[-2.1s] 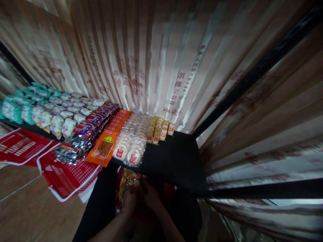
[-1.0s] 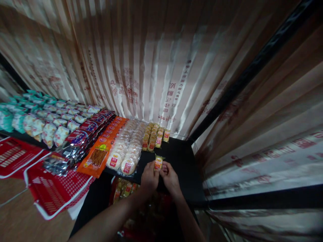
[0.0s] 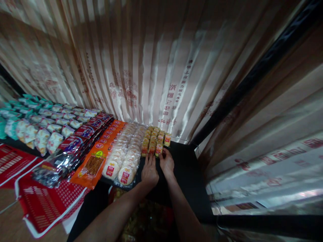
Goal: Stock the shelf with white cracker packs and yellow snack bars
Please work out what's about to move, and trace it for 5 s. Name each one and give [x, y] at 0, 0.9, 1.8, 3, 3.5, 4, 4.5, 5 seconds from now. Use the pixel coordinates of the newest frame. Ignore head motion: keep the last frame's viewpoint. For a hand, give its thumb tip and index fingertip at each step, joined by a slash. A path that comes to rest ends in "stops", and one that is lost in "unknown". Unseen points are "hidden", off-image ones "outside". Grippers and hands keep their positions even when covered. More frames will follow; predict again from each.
yellow snack bar with red label: hidden hidden hidden hidden hidden hidden [141, 203] [156, 177]
left hand: [154, 171]/[155, 156] [154, 171]/[154, 157] [153, 192]/[156, 193] [126, 202]/[126, 200] [126, 199]/[127, 193] unknown
right hand: [161, 153]/[162, 149] [160, 154]/[161, 151] [156, 178]/[156, 172] [129, 204]/[127, 196] [131, 196]/[131, 195] [131, 209]/[131, 204] [142, 215]/[142, 206] [158, 184]/[159, 176]

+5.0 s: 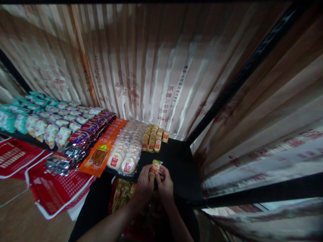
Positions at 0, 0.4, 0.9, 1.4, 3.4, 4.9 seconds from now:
yellow snack bar with red label: [155, 167] [158, 157] [159, 151] [157, 149] stops
left hand: [150, 173]/[153, 167] [155, 164]/[157, 157] [157, 159]/[158, 152] [156, 159]/[157, 152] [156, 157]/[158, 152] [156, 150]/[151, 141]
right hand: [157, 172]/[159, 167] [160, 159]/[161, 155] [160, 153]/[161, 149] [158, 153]/[160, 148] [159, 152]/[160, 148] [168, 142]/[165, 137]

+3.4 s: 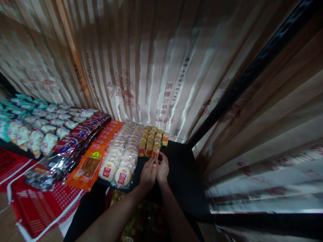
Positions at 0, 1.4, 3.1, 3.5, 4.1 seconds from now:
left hand: [154, 165]/[156, 159] [154, 156]/[148, 146] [153, 156]/[149, 146] [153, 155]/[149, 146] [154, 158]/[153, 148]
right hand: [157, 158]/[159, 153] [167, 146]/[164, 141] [164, 140]/[162, 136] [165, 141]/[163, 137] [168, 169]/[165, 163]

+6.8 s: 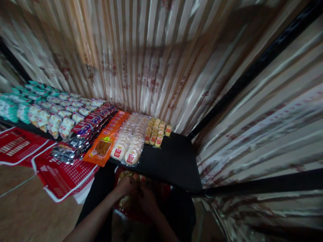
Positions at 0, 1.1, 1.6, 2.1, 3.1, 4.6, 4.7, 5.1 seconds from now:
yellow snack bar with red label: hidden [153, 159] [150, 147] [148, 143] stops
left hand: [135, 185]/[135, 188] [148, 166]/[151, 161] [152, 156]/[151, 150] [151, 152]/[150, 147] [155, 150]/[154, 143] unknown
right hand: [138, 194]/[134, 184] [155, 164]/[156, 158] [152, 150]/[155, 146] [151, 148]/[150, 146] [152, 150]/[150, 143] [150, 175]/[146, 177] [150, 176]/[146, 178] [145, 188]/[140, 181]

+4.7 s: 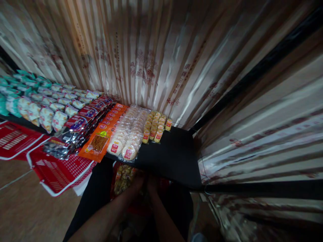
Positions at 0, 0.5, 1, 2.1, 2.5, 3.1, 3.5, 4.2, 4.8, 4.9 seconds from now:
yellow snack bar with red label: hidden hidden [132, 176] [156, 156] [155, 142] [152, 138] stops
right hand: [148, 171]/[144, 172] [143, 182]/[138, 176] [137, 183]/[134, 178] [155, 159]/[157, 153] [157, 144]/[161, 139] [154, 141]/[155, 139] [155, 142]/[155, 140] [156, 142]/[155, 140] [158, 144]/[159, 137] [158, 144]/[159, 137]

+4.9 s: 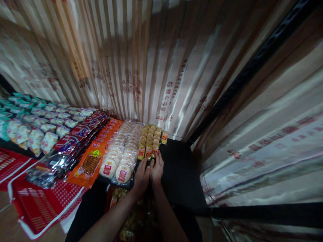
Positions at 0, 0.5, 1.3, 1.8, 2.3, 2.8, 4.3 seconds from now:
left hand: [147, 167]/[147, 159] [147, 168]/[149, 161] [133, 209]/[139, 200] [116, 217]/[116, 204] [117, 217]/[120, 212] [119, 203]/[123, 203] [141, 183]/[143, 175]
right hand: [154, 161]/[155, 152] [154, 162]/[153, 152] [134, 202]/[128, 195] [118, 219]/[112, 213] [119, 216]/[116, 212] [119, 216]/[120, 203] [149, 181]/[151, 173]

